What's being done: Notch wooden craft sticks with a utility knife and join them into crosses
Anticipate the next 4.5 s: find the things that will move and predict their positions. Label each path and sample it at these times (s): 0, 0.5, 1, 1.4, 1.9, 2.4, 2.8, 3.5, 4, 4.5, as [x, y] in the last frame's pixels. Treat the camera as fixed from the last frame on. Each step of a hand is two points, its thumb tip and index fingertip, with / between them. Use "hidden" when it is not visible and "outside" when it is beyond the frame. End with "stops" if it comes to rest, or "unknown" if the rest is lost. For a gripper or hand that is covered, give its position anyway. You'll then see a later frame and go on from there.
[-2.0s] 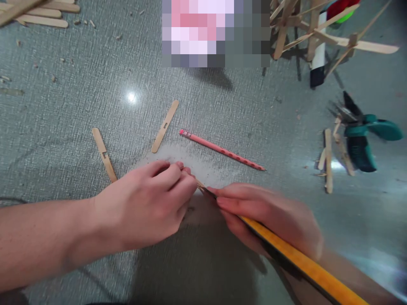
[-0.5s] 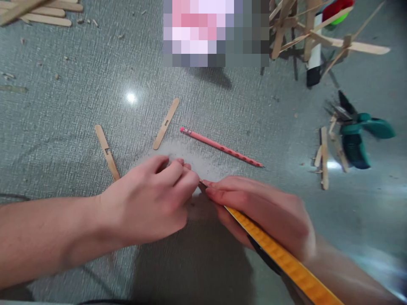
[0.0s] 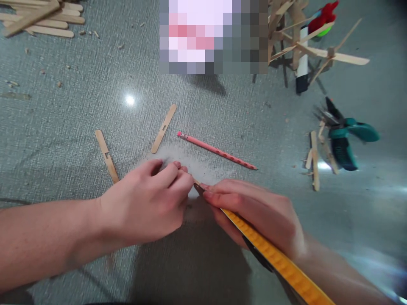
yellow and black utility knife: [264, 250] [265, 249] [303, 248] [276, 244] [268, 249] [269, 248] [264, 244] [281, 246] [294, 237] [298, 240]
wooden craft stick with pencil marks: [195, 181] [195, 181] [198, 185] [197, 182] [197, 182] [195, 182] [195, 181] [195, 183] [197, 184] [198, 189]
left hand: [180, 194]/[182, 188] [180, 195]/[180, 191] [183, 195]/[182, 190] [182, 196]/[181, 192] [181, 198]/[181, 193] [180, 195]/[182, 191] [179, 196]/[180, 193] [181, 192]/[185, 186] [187, 181]/[186, 179] [193, 180]/[189, 178]
right hand: [213, 206]/[212, 221] [215, 208]/[208, 213] [230, 204]/[225, 205] [214, 201]/[209, 204] [216, 204]/[206, 205] [215, 205]/[207, 210] [213, 204]/[208, 209] [221, 204]/[215, 206] [223, 205]/[220, 198] [226, 203]/[223, 199]

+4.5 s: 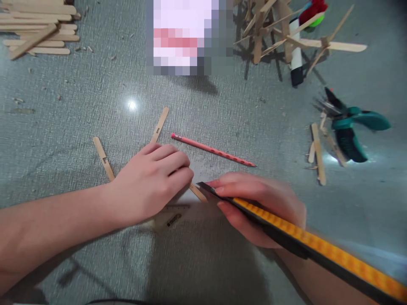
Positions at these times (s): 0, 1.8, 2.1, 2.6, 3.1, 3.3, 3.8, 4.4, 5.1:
yellow and black utility knife: [289, 236] hidden [294, 242] [300, 233] [271, 244] [266, 240] [254, 242] [247, 242] [239, 244]
wooden craft stick with pencil marks: [194, 189] [192, 186] [191, 185] [202, 170] [180, 186] stops
left hand: [188, 181]/[185, 179] [185, 177]/[186, 184] [183, 177]/[185, 183] [186, 193]/[199, 176] [178, 197]/[202, 175] [178, 199]/[203, 174] [178, 197]/[203, 174] stops

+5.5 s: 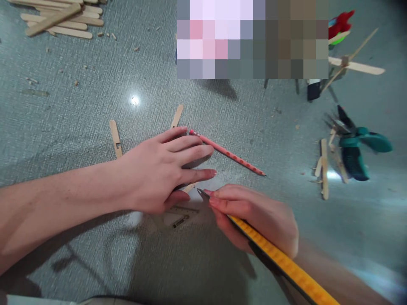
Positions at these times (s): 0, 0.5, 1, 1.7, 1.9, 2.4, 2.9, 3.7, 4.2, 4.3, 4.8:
yellow and black utility knife: [267, 251] [265, 250] [256, 250] [255, 250] [254, 252] [264, 249] [259, 250] stops
right hand: [216, 207]/[208, 210] [215, 204]/[206, 206] [214, 208]/[204, 207] [214, 205]/[204, 205] [212, 207]/[205, 209] [215, 204]/[204, 204] [212, 207]/[202, 205] [214, 204]/[203, 203] [215, 203]/[204, 203] [214, 204]/[203, 203] [212, 208]/[202, 207]

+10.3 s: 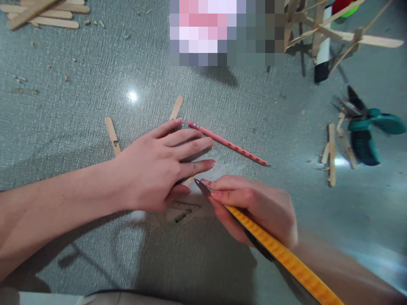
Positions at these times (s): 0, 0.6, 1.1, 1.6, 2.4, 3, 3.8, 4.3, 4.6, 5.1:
yellow and black utility knife: [267, 246] [304, 239] [316, 237] [272, 238] [247, 236] [245, 235] [242, 228] [240, 224] [244, 224] [240, 229]
wooden craft stick with pencil marks: [189, 180] [201, 177] [197, 176] [197, 171] [199, 167] [199, 167] [198, 166] stops
left hand: [187, 190]/[213, 167] [195, 182]/[187, 179] [188, 197]/[194, 185] [191, 198]/[196, 186] [197, 198]/[199, 182] [198, 193]/[196, 180] [196, 189]/[196, 177] [198, 188]/[198, 173] [197, 189]/[196, 177] [196, 186]/[193, 177]
right hand: [214, 200]/[214, 209] [240, 210]/[238, 191] [257, 207]/[241, 187] [229, 201]/[227, 196] [221, 212]/[215, 202] [220, 212]/[215, 205] unknown

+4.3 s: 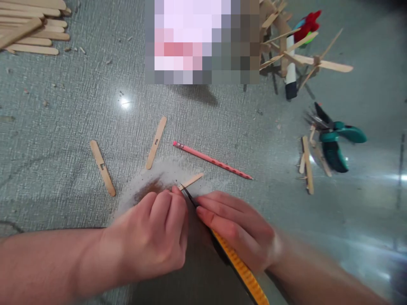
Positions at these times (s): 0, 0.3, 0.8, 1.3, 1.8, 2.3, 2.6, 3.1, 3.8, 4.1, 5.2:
yellow and black utility knife: [226, 249] [228, 250] [227, 251] [229, 227] [235, 239] [211, 236] [209, 230] [207, 228] [211, 222] stops
left hand: [185, 211]/[185, 195] [184, 212]/[183, 199] [182, 209]/[180, 198] [177, 205]/[178, 200] [175, 201]/[178, 193] [177, 206]/[181, 191] [178, 209]/[181, 195] [177, 208]/[180, 194] [179, 203]/[183, 193] [178, 199]/[184, 190] [173, 198]/[183, 192]
right hand: [212, 224]/[196, 217] [209, 223]/[194, 218] [208, 228]/[202, 238] [249, 233]/[227, 233] [236, 255]/[237, 219] [221, 250]/[213, 219] [219, 251]/[212, 221] [217, 251]/[209, 220] [220, 244]/[206, 215] [219, 244]/[208, 212] [217, 242]/[208, 208]

